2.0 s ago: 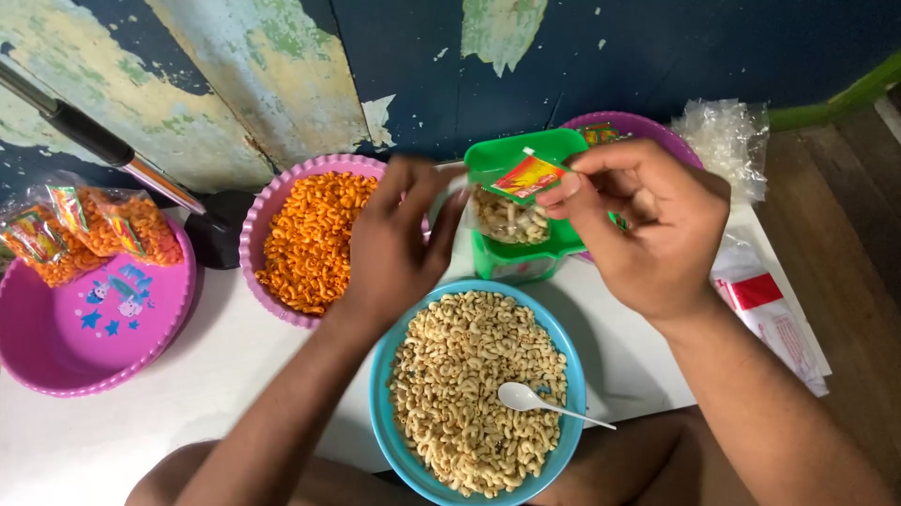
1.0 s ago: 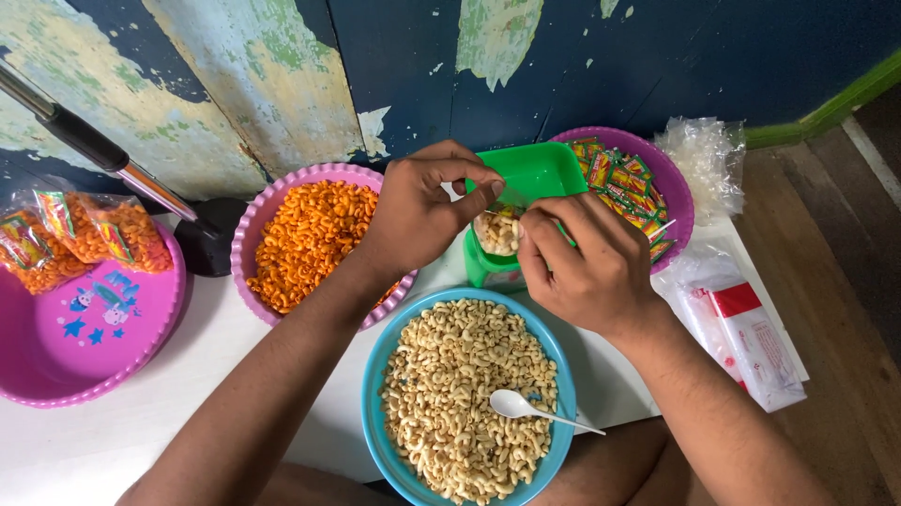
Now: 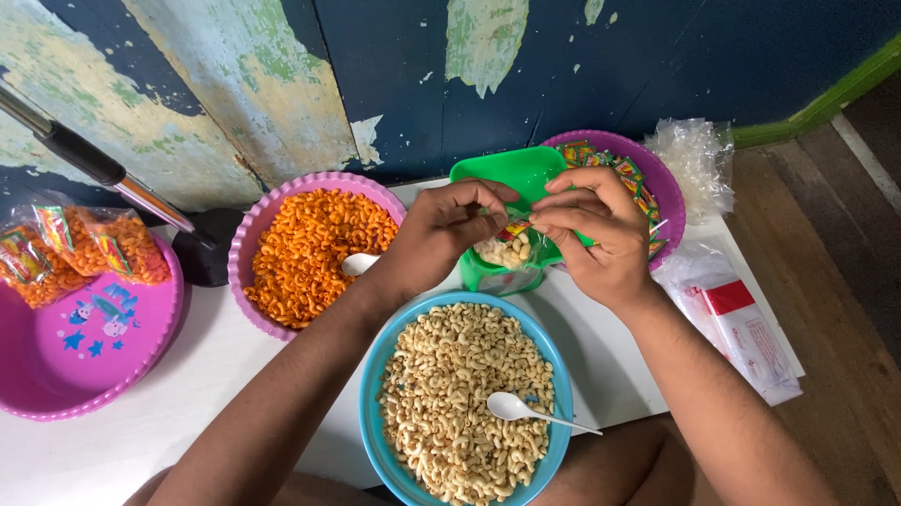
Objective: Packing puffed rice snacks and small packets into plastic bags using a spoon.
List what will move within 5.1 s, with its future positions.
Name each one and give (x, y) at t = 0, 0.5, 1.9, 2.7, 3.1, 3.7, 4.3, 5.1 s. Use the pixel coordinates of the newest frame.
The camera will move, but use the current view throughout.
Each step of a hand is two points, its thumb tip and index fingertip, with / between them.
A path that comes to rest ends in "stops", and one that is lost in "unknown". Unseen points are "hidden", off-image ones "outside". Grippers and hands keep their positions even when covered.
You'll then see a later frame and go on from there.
clear bag of pale puffed snacks: (504, 242) (510, 249) (535, 417) outside outside outside outside outside
left hand: (502, 223)/(511, 224) (512, 231)/(519, 231) (494, 339)/(508, 337) (353, 474)/(361, 493) (356, 474)/(368, 473) outside/(435, 448) outside outside
right hand: (540, 215)/(535, 220) (553, 215)/(540, 226) (568, 467)/(582, 400) outside outside outside outside/(534, 500) outside

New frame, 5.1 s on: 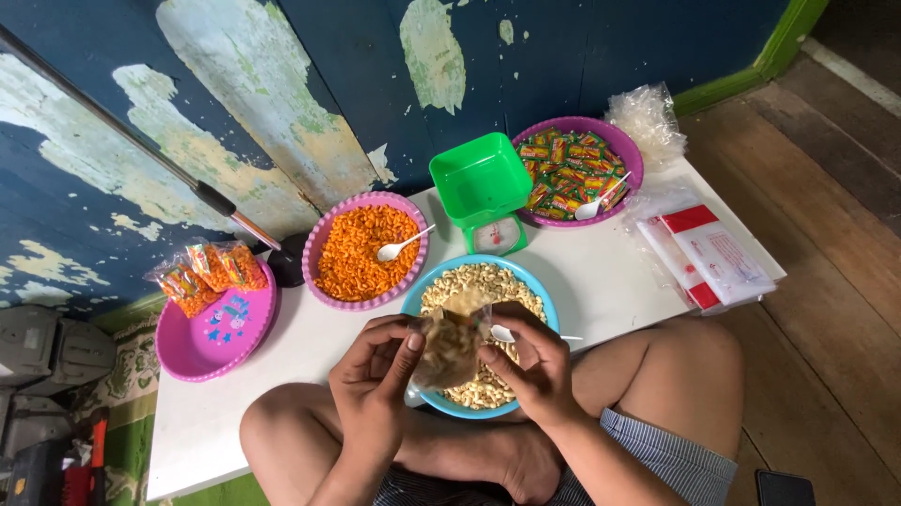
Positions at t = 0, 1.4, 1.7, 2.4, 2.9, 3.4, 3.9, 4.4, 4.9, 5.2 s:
clear bag of pale puffed snacks: (449, 347) (443, 360) (432, 359) (404, 342) (275, 326) (171, 322) (153, 321) (166, 322) (159, 324) (157, 325)
left hand: (417, 342)/(417, 333) (408, 354)/(410, 348) (398, 353)/(396, 348) (361, 338)/(361, 341) (232, 325)/(233, 324) (129, 327)/(130, 327) (113, 327)/(115, 327) (132, 331)/(133, 335) (152, 336)/(128, 343) (202, 342)/(171, 341)
right hand: (484, 350)/(482, 322) (518, 344)/(511, 336) (517, 350)/(512, 335) (407, 370)/(407, 330) (274, 346)/(271, 312) (239, 334)/(233, 308) (254, 335)/(245, 315) (255, 339)/(247, 322) (259, 342)/(252, 326) (304, 343)/(294, 324)

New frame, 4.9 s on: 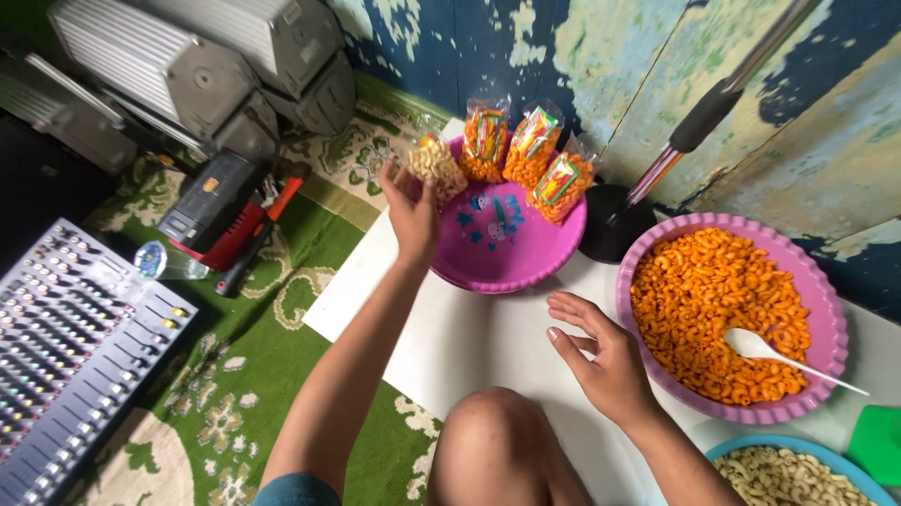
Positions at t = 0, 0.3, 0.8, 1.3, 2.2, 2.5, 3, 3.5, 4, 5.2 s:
blue bowl of pale puffed snacks: (788, 484) (788, 484) (788, 484) (788, 484) (788, 484) (788, 484) (788, 484) (788, 484) outside outside
left hand: (427, 180)/(398, 161) (491, 265)/(456, 222) outside outside outside outside outside outside outside/(654, 496) outside/(788, 485)
right hand: (553, 334)/(552, 298) (617, 409)/(615, 364) unknown

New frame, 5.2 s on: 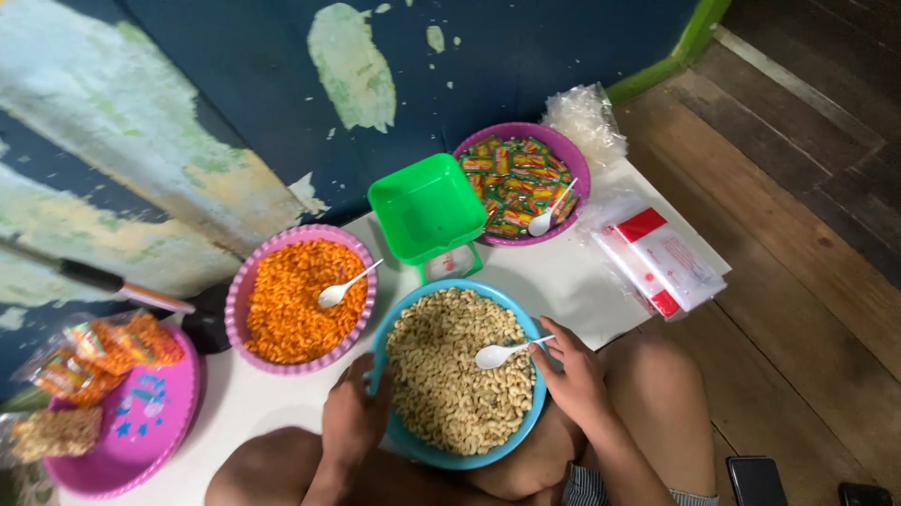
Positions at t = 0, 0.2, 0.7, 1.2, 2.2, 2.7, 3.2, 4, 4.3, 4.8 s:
left hand: (388, 372)/(376, 356) (389, 373)/(376, 362) (388, 364)/(381, 351) (384, 364)/(381, 353) (403, 345)/(399, 340) (403, 351)/(400, 339) (468, 351)/(468, 336) (600, 259)/(603, 259) (598, 260)/(599, 262) (601, 252)/(592, 255)
right hand: (534, 349)/(543, 318) (532, 344)/(540, 315) (530, 349)/(536, 321) (532, 340)/(528, 323) (610, 264)/(610, 268) (621, 264)/(613, 262) stops

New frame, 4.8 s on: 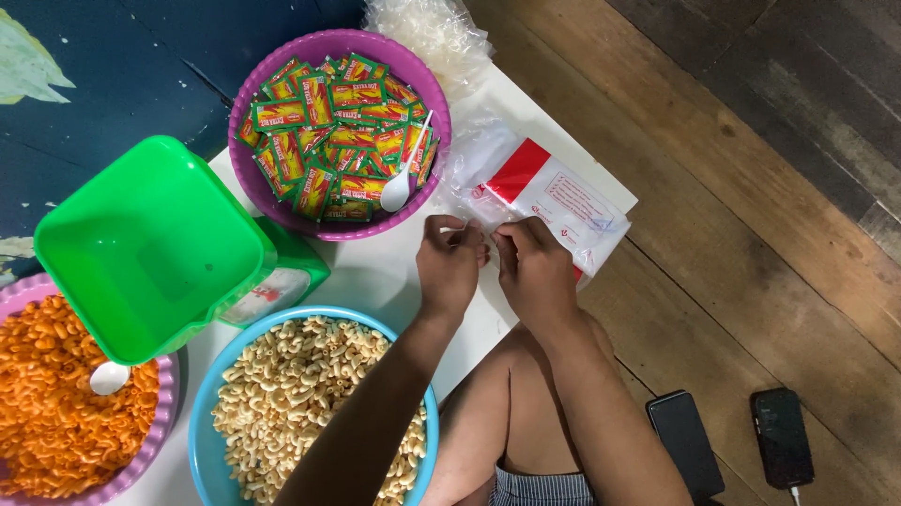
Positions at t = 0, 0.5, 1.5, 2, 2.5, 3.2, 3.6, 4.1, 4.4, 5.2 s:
empty clear plastic bag: hidden hidden hidden hidden (444, 217) (419, 223) (439, 258) (425, 270) (412, 304) outside
left hand: (475, 226)/(467, 228) (466, 209)/(466, 220) (451, 227)/(453, 223) (445, 230)/(452, 230) (440, 230)/(445, 234) (424, 241)/(432, 236) (442, 262)/(435, 241) (433, 272)/(435, 257) (412, 296)/(426, 288) outside
right hand: (498, 236)/(499, 238) (491, 239)/(497, 237) (471, 225)/(473, 222) (469, 222)/(473, 219) (474, 231)/(474, 220) (465, 247)/(459, 238) (475, 276)/(464, 266) (452, 264)/(451, 249) (462, 246)/(468, 236) (441, 362)/(449, 339)

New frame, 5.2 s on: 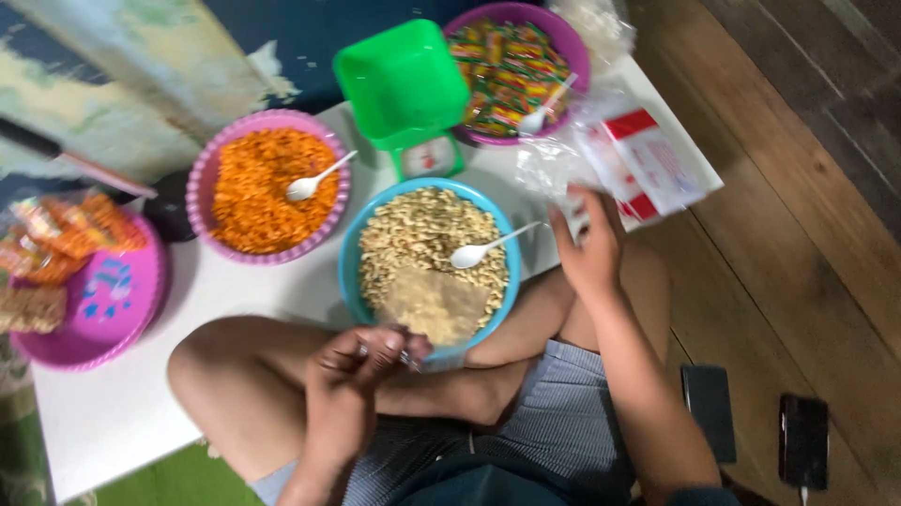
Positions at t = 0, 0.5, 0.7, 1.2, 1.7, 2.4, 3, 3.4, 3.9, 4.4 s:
empty clear plastic bag: (429, 309) (426, 445) (398, 472) (389, 504) outside outside outside (383, 484) (389, 464) (372, 453)
left hand: (399, 339)/(408, 350) (406, 476)/(409, 462) outside/(373, 486) outside/(388, 483) outside/(370, 494) outside outside outside/(366, 500) (378, 494)/(378, 487) (379, 504)/(389, 494)
right hand: (556, 208)/(568, 191) (456, 422)/(457, 404) (437, 449)/(438, 440) (419, 466)/(416, 464) outside/(371, 499) (396, 502)/(391, 495) (412, 472)/(406, 477) (399, 477)/(401, 463) (383, 502)/(387, 472) (388, 489)/(391, 489)

